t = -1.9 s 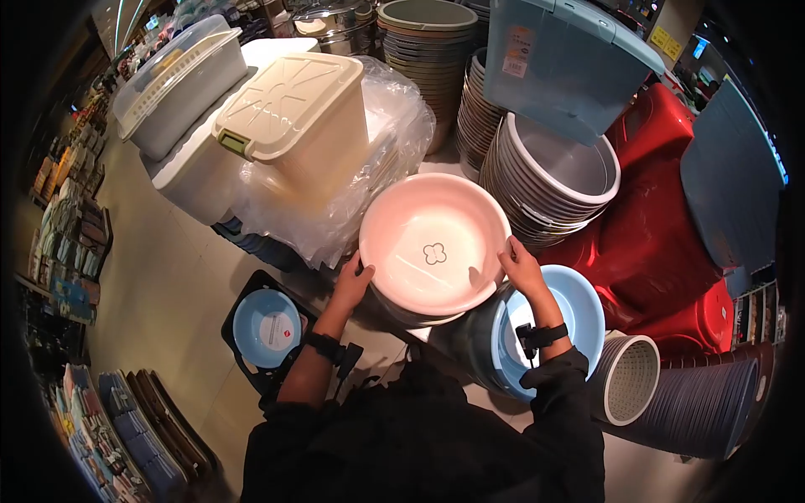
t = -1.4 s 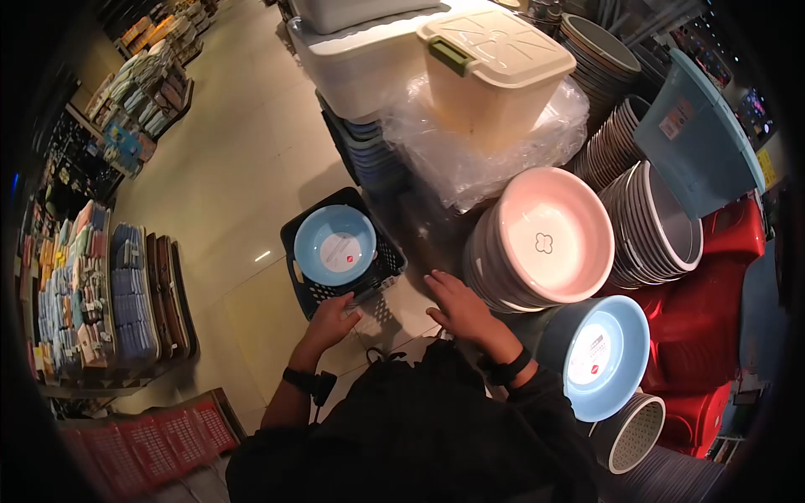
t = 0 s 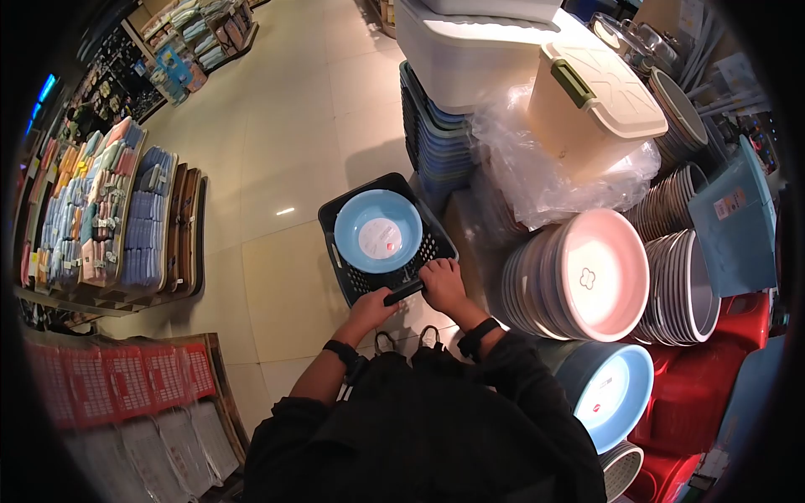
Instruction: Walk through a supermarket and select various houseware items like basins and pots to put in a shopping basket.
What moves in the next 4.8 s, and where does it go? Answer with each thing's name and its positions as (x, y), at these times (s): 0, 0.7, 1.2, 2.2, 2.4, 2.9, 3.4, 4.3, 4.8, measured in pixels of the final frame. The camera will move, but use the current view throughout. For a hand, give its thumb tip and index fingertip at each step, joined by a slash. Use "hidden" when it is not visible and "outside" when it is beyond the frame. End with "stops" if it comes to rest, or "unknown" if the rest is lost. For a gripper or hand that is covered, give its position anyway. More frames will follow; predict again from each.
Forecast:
black wheeled shopping basket with blue basin: (385, 244) (382, 235) (376, 228) (369, 219) (367, 210) (366, 221) (362, 246) (353, 263) (347, 224)
left hand: (401, 303)/(390, 295) (398, 291)/(387, 286) (388, 279)/(379, 274) (357, 240)/(361, 241) (392, 274)/(397, 280) (373, 292)/(368, 293) (325, 308)/(326, 299) (342, 334)/(342, 322) (345, 289)/(346, 281)
right hand: (428, 282)/(425, 274) (424, 270)/(421, 262) (416, 258)/(413, 250) (401, 233)/(407, 225) (406, 264)/(411, 256) (399, 282)/(404, 271) (347, 309)/(360, 302) (375, 321)/(374, 316) (374, 267)/(374, 264)

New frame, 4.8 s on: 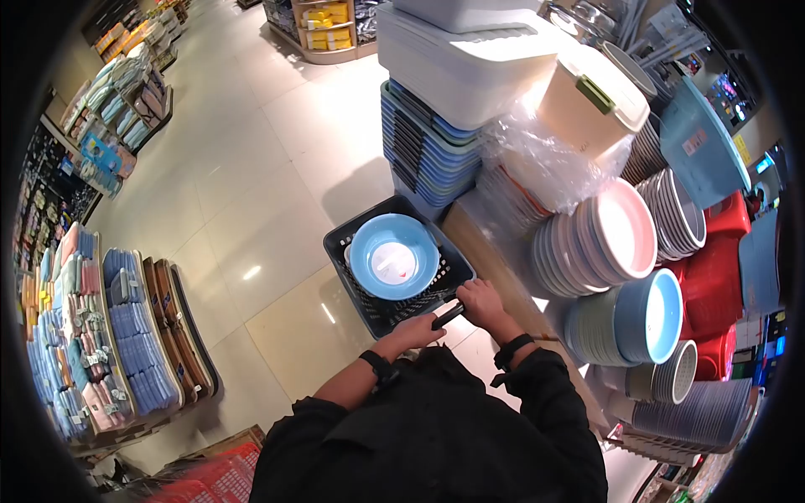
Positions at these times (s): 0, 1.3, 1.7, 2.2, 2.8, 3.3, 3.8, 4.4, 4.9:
black wheeled shopping basket with blue basin: (399, 267) (345, 181) (346, 160) (348, 138) (366, 119) (390, 108) (407, 99) (429, 91) (440, 88)
left hand: (445, 330)/(434, 323) (343, 180)/(341, 177) (323, 151)/(321, 148) (312, 116)/(312, 112) (324, 82)/(326, 80) (345, 67)/(348, 65) (371, 55)/(372, 53) (399, 45)/(401, 44) (415, 39)/(416, 39)
right hand: (462, 298)/(464, 295) (367, 161)/(368, 158) (347, 140)/(348, 137) (328, 113)/(334, 110) (338, 85)/(344, 84) (362, 69)/(366, 68) (385, 59)/(391, 57) (411, 50)/(419, 48) (428, 45)/(435, 43)

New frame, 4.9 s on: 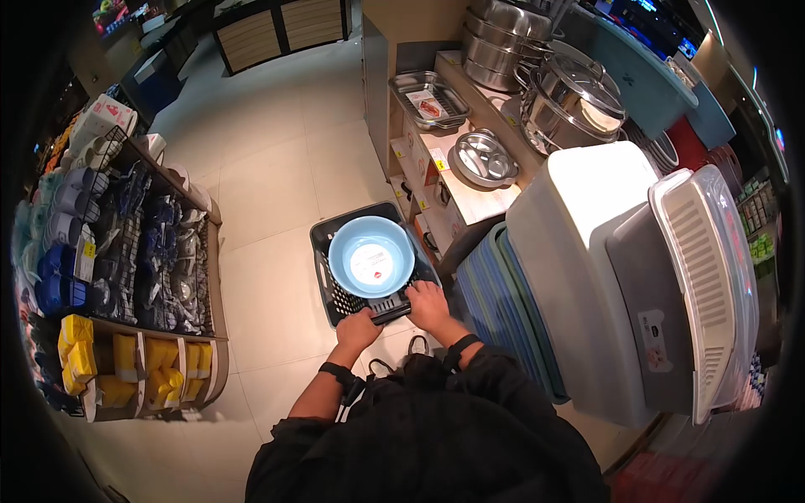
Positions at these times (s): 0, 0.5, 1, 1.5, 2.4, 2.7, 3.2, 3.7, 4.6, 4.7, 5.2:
black wheeled shopping basket with blue basin: (374, 267) (363, 250) (358, 240) (369, 246) stops
left hand: (382, 324)/(372, 316) (375, 295)/(360, 286) (384, 265)/(374, 258) (439, 202)/(444, 196) (568, 134)/(579, 147) (567, 141)/(579, 146) (587, 132)/(590, 129) (665, 162)/(666, 162) (576, 143)/(572, 142) (573, 147)/(570, 141) (452, 178)/(442, 165)
right hand: (411, 307)/(409, 292) (399, 277)/(397, 264) (401, 258)/(404, 231) (569, 336)/(583, 330) (658, 425)/(659, 413) (652, 428)/(653, 419) (666, 434)/(668, 425) (708, 427)/(712, 410) (669, 431)/(674, 414) (667, 431)/(672, 413) (586, 359)/(596, 346)

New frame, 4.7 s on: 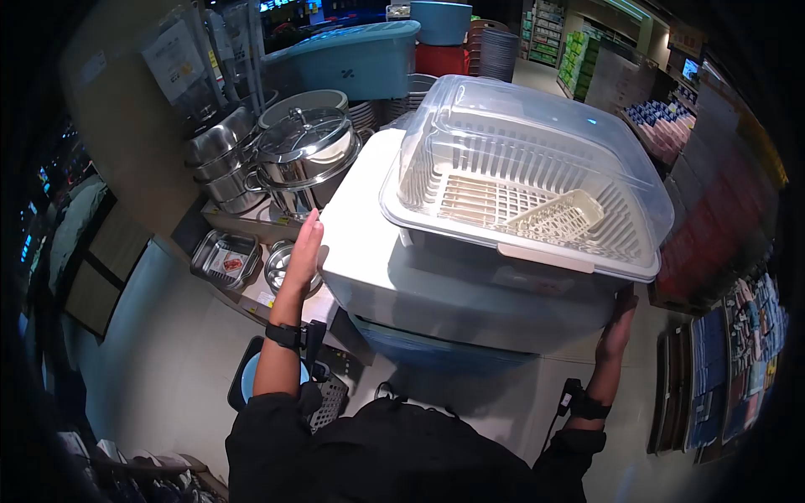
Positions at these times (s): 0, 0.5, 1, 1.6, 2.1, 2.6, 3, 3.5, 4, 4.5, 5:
black wheeled shopping basket with blue basin: (299, 384) (299, 384) (250, 391) (232, 372) (205, 359) (182, 349) (175, 331) (173, 318) (164, 312) (172, 305) (172, 305)
left hand: (316, 220)/(317, 208) (273, 328)/(263, 319) (293, 417)/(303, 424) (267, 403)/(269, 410) (233, 378)/(238, 388) (206, 360)/(212, 371) (187, 350)/(192, 360) (177, 338)/(182, 350) (175, 320)/(180, 329) (203, 268)/(218, 263) (256, 239)/(275, 248)
right hand: (637, 297)/(627, 275) (488, 357)/(488, 337) (311, 404)/(297, 377) (285, 385)/(270, 371) (252, 362)/(241, 351) (224, 346)/(215, 337) (204, 337)/(197, 329) (193, 325)/(186, 319) (193, 300)/(202, 293) (283, 296)/(303, 291) (341, 272)/(351, 272)

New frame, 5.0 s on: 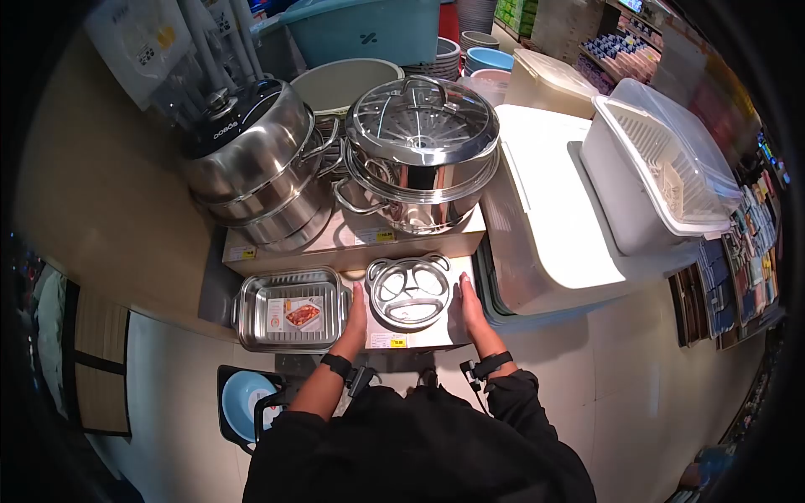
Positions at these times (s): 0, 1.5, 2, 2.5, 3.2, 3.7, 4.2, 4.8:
left hand: (356, 279)/(373, 279) (367, 283)/(374, 280) (318, 169)/(333, 163) (325, 168)/(346, 158) (249, 283)/(262, 269) (226, 336)/(234, 333) (238, 331)/(242, 323) (238, 330)/(242, 330)
right hand: (465, 279)/(461, 273) (460, 275)/(456, 272) (507, 184)/(504, 173) (501, 178)/(483, 164) (444, 265)/(435, 245) (360, 313)/(368, 300) (344, 311)/(363, 306) (338, 311)/(359, 304)

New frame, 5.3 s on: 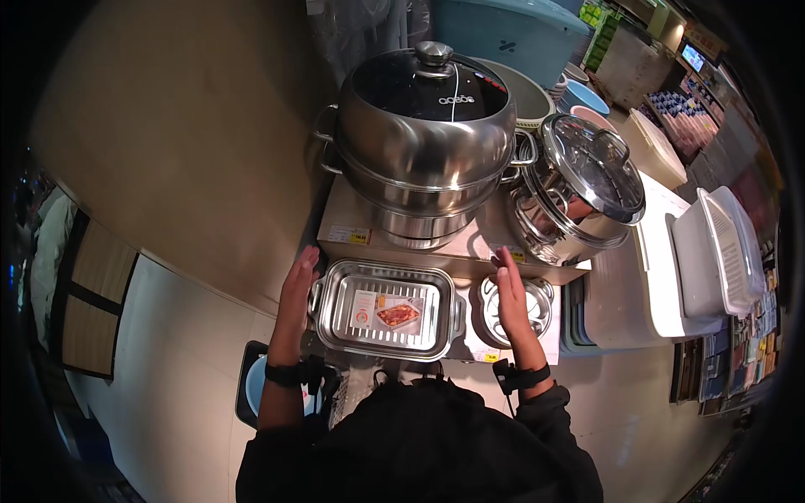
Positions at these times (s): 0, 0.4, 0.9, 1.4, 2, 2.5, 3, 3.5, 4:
black wheeled shopping basket with blue basin: (267, 387) (267, 387) (267, 387) (267, 387) (267, 387) (267, 387) (267, 387) (280, 416) (259, 408)
left hand: (305, 258)/(311, 246) (322, 177)/(328, 161) (336, 169)/(340, 156) (337, 165)/(346, 155) (338, 162)/(346, 152) (329, 304)/(329, 284) (314, 441)/(296, 437) (322, 459)/(310, 455) (298, 451)/(290, 446)
right hand: (502, 266)/(501, 248) (508, 200)/(507, 181) unknown

